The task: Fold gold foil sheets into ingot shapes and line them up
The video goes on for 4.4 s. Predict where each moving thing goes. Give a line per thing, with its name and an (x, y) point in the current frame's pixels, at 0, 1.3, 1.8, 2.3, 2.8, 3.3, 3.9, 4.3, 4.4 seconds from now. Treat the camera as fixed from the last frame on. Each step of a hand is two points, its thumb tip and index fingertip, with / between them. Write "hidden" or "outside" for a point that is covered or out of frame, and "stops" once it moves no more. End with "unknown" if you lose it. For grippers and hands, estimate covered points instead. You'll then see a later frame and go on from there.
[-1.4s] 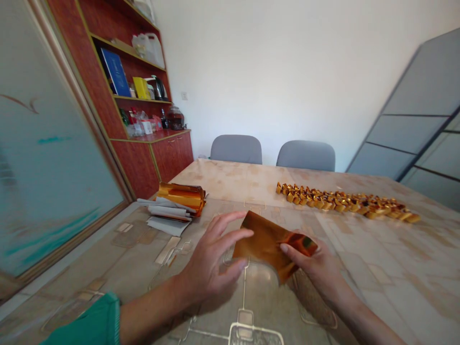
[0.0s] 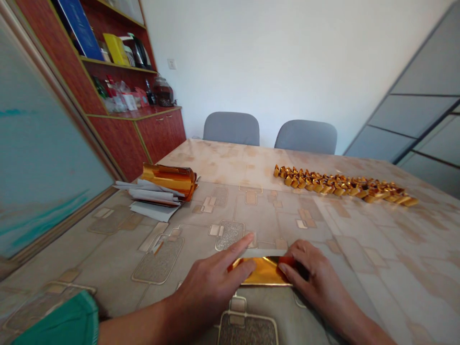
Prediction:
gold foil sheet: (264, 271) (263, 268) (263, 267) (264, 265) (264, 263) (265, 264) (263, 265) (263, 257) (262, 257)
left hand: (241, 272)/(249, 265) (265, 317)/(273, 289) (266, 317)/(272, 287) (262, 308)/(273, 284) outside/(277, 282) outside/(271, 283) (212, 333)/(234, 283) (239, 287)/(237, 285) (237, 287)/(238, 283)
right hand: (281, 261)/(285, 274) (284, 260)/(290, 270) (284, 259)/(291, 269) (292, 252)/(292, 254) (283, 310)/(271, 283) (297, 313)/(283, 286) (302, 316)/(287, 287) (262, 297)/(256, 297) (257, 300)/(253, 300)

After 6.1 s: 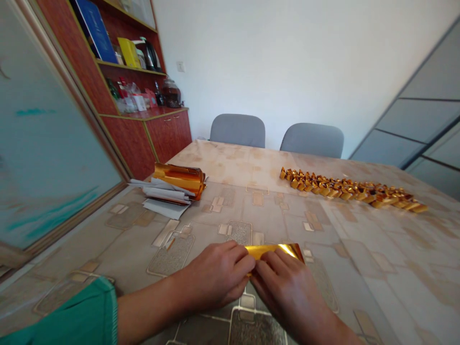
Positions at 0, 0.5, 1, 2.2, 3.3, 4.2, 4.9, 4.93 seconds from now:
left hand: (245, 274)/(244, 275) (246, 271)/(242, 276) (242, 271)/(242, 276) (246, 255)/(244, 263) (241, 253)/(247, 255) (235, 299)/(254, 264) (251, 312)/(267, 281) (252, 312)/(267, 281)
right hand: (254, 271)/(259, 282) (263, 269)/(263, 283) (269, 277)/(265, 292) (263, 262)/(267, 277) (262, 263)/(261, 270) (267, 263)/(262, 267) (263, 263)/(260, 267) (263, 263)/(260, 268)

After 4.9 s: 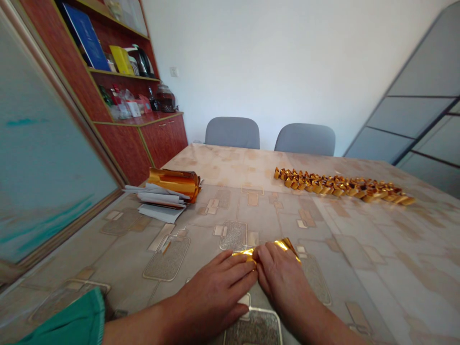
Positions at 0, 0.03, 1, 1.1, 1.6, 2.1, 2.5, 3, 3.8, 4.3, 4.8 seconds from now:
gold foil sheet: (263, 253) (263, 253) (271, 264) (271, 264) (263, 261) (262, 259) (271, 268) (270, 261) (263, 254) (257, 255) (256, 256)
left hand: (248, 310)/(263, 279) (249, 309)/(263, 279) (245, 281)/(258, 260) (243, 283)/(258, 260) (243, 288)/(258, 262) (238, 294)/(253, 246) (241, 284)/(252, 243) (248, 261)/(255, 239) (248, 267)/(255, 276) (242, 286)/(238, 283) (239, 281)/(235, 279)
right hand: (259, 261)/(257, 266) (260, 262)/(257, 266) (282, 256)/(274, 259) (279, 253)/(267, 252) (269, 260)/(253, 247) (268, 262)/(251, 244) (280, 256)/(276, 248) (277, 257)/(277, 253) (272, 284)/(260, 270) (258, 269)/(265, 283) (259, 264)/(264, 275)

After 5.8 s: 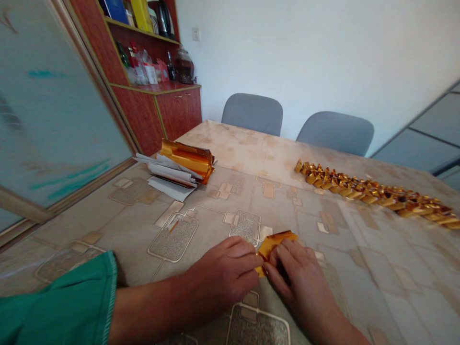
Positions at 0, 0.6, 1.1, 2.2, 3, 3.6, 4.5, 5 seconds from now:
gold foil sheet: (269, 250) (270, 252) (268, 253) (273, 254) (269, 267) (261, 269) (288, 243) (296, 241)
left hand: (259, 278)/(254, 284) (253, 307)/(265, 280) (226, 315)/(256, 282) (267, 273)/(261, 270) (271, 262)/(265, 262) (268, 251)/(256, 270) (281, 275)/(286, 245) (275, 269)/(286, 240)
right hand: (269, 258)/(274, 271) (272, 262)/(277, 267) (274, 263)/(275, 266) (286, 249)/(277, 248) (281, 256)/(282, 264) (301, 239)/(297, 249) (287, 270)/(275, 264) (292, 261)/(282, 251)

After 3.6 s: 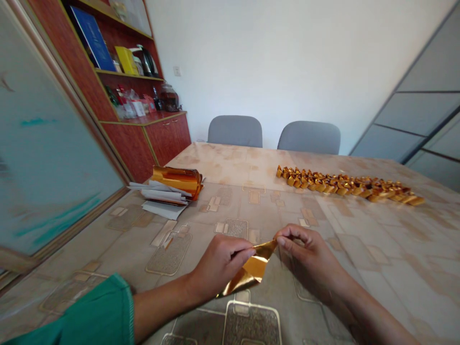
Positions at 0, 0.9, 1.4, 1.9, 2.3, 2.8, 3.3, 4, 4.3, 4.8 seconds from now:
gold foil sheet: (250, 267) (268, 239) (274, 236) (288, 269) (271, 271) (265, 278) (262, 272) (265, 271) stops
left hand: (254, 250)/(246, 270) (265, 268)/(268, 241) (258, 262)/(266, 236) (250, 251)/(255, 259) (257, 266)/(257, 268) (247, 287)/(255, 285) (250, 295)/(258, 284) (254, 313)/(267, 279) stops
right hand: (280, 234)/(280, 244) (265, 260)/(258, 258) (271, 253)/(265, 247) (305, 236)/(297, 229) (283, 275)/(282, 288) (281, 293)/(276, 297) (274, 276)/(272, 284) (271, 265)/(275, 271) stops

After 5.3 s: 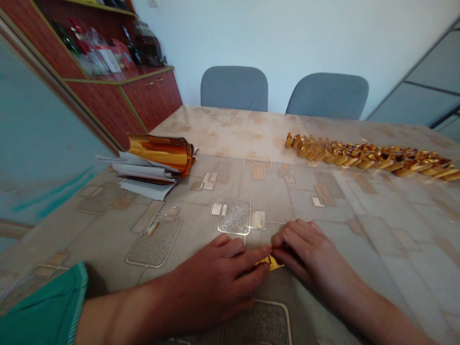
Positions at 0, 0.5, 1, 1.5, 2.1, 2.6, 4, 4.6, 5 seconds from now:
gold foil sheet: (272, 261) (269, 257) (271, 256) (274, 254) (272, 256) (272, 254) (266, 256) (259, 263) (263, 266)
left hand: (254, 300)/(271, 270) (246, 306)/(270, 270) (257, 320)/(278, 267) (243, 322)/(272, 276) (249, 308)/(251, 282) (256, 298)/(253, 279) (260, 260)/(257, 258) (256, 272)/(255, 263) (268, 277)/(263, 271)
right hand: (272, 250)/(279, 255) (271, 254)/(277, 251) (291, 289)/(273, 261) (298, 309)/(276, 264) (299, 311)/(275, 261) (288, 284)/(279, 247) (278, 249)/(274, 254) (273, 266)/(276, 272) (275, 264)/(279, 273)

